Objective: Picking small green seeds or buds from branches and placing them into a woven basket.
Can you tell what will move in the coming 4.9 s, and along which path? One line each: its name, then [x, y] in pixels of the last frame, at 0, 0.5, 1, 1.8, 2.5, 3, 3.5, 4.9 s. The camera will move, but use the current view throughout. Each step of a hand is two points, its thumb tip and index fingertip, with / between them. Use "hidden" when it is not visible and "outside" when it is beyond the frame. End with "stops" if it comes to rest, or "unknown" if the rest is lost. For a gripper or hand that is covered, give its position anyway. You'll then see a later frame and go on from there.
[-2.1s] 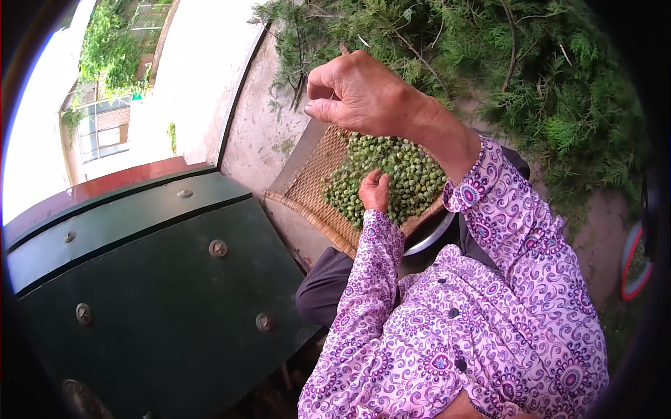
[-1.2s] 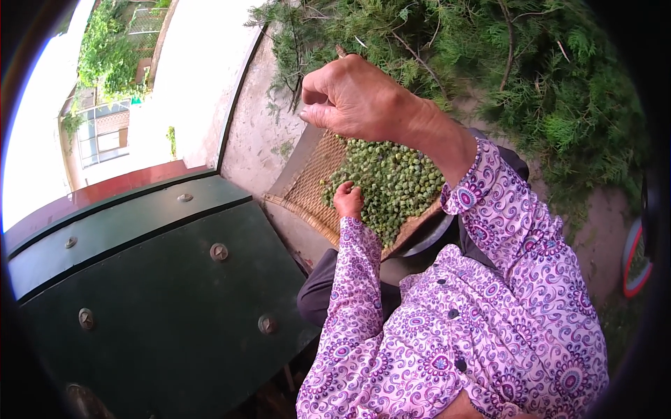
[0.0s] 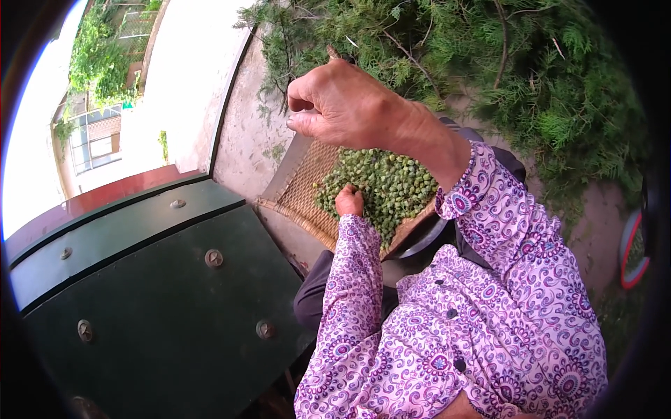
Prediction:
left hand: [360, 194]/[355, 190] [365, 175]/[360, 168] [349, 183]/[350, 186] [371, 178]/[367, 178] [377, 156]/[376, 148] [364, 169]/[365, 172] [429, 180]/[430, 173] [367, 215]/[362, 209]
right hand: [296, 114]/[306, 108] [290, 123]/[299, 113] [293, 112]/[301, 103] [287, 113]/[293, 103] [290, 110]/[297, 98] [295, 106]/[304, 94] [292, 96]/[301, 87] [330, 70]/[336, 67]

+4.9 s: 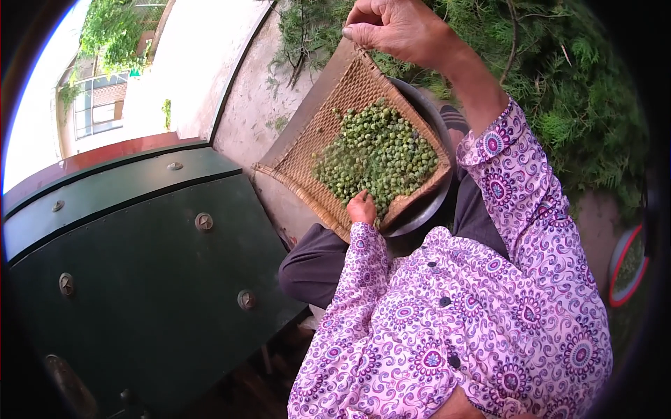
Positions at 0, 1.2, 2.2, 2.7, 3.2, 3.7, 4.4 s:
woven winnowing basket: [356, 149] [356, 149] [334, 151] [337, 161] [337, 170] [317, 187] [290, 214]
left hand: [367, 193]/[362, 187] [355, 157]/[355, 156] [383, 185]/[385, 186] [407, 185]/[407, 182] [337, 146]/[340, 142] [314, 137]/[292, 128] [223, 189]/[228, 180]
right hand: [352, 28]/[358, 28] [387, 123]/[387, 120] [398, 178]/[401, 170] [411, 167]/[413, 160] [417, 164]/[420, 156] [415, 160]/[418, 158] [394, 140]/[394, 134]

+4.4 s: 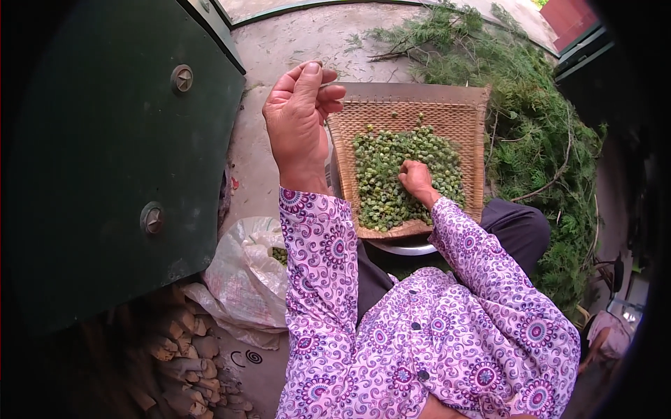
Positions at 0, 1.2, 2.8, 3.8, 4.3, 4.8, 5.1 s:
right hand: [402, 175]/[403, 170] [385, 166]/[389, 161] [377, 194]/[378, 191] [382, 246]/[382, 238] [391, 226]/[392, 223] [408, 214]/[411, 212] [391, 235]/[397, 225]

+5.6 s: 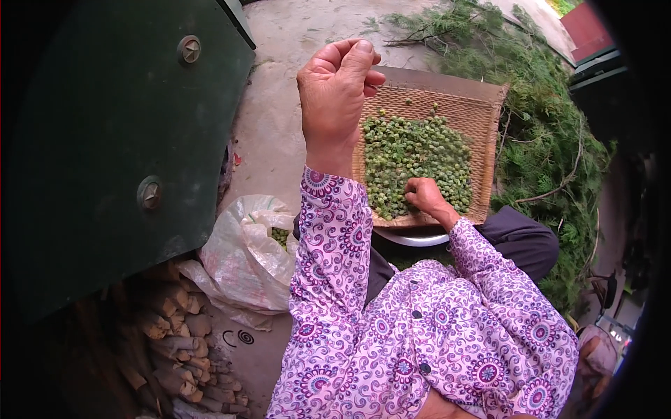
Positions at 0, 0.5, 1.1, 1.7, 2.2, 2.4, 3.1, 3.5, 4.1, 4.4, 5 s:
left hand: [364, 43]/[371, 44] [373, 44]/[379, 46] [371, 49]/[377, 50] stops
right hand: [407, 193]/[407, 190] [405, 189]/[406, 186] [407, 205]/[405, 200] [403, 182]/[400, 181] [402, 185]/[400, 183] [397, 188]/[396, 181] [443, 170]/[441, 168] [470, 167]/[468, 162] [467, 168]/[463, 167] [425, 156]/[429, 144] [411, 160]/[413, 154]

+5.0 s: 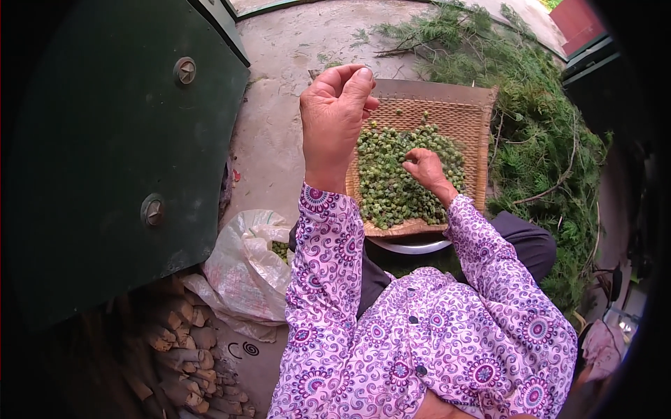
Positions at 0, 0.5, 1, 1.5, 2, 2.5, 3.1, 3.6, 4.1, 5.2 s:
right hand: [405, 165]/[407, 159] [390, 181]/[391, 180] [376, 186]/[378, 184] [391, 188]/[396, 191] [485, 160]/[479, 159] [450, 172]/[462, 171] [378, 180]/[405, 157] [425, 179]/[429, 168] [452, 173]/[451, 170] [393, 206]/[398, 202]

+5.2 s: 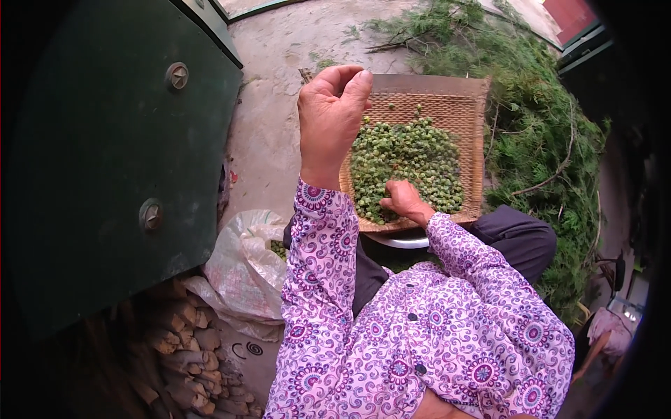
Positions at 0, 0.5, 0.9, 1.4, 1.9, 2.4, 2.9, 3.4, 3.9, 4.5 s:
small bunch of green cypress sprigs: hidden hidden hidden hidden hidden [425, 177] [456, 174] [443, 169] hidden hidden
left hand: [368, 73]/[366, 71] [369, 73]/[367, 71] [371, 74]/[369, 71] [373, 76]/[371, 72] [375, 78]/[373, 75] [404, 99]/[398, 91] [443, 168]/[444, 161] [437, 166]/[438, 156] [423, 134]/[417, 114] [350, 68]/[355, 67]
right hand: [388, 198]/[392, 194] [401, 185]/[399, 186] [413, 187]/[411, 185] [403, 200]/[403, 195] [414, 185]/[414, 185] [429, 173]/[427, 172] [466, 168]/[456, 164] [446, 167]/[444, 167] [417, 239]/[414, 234] [401, 173]/[401, 170]

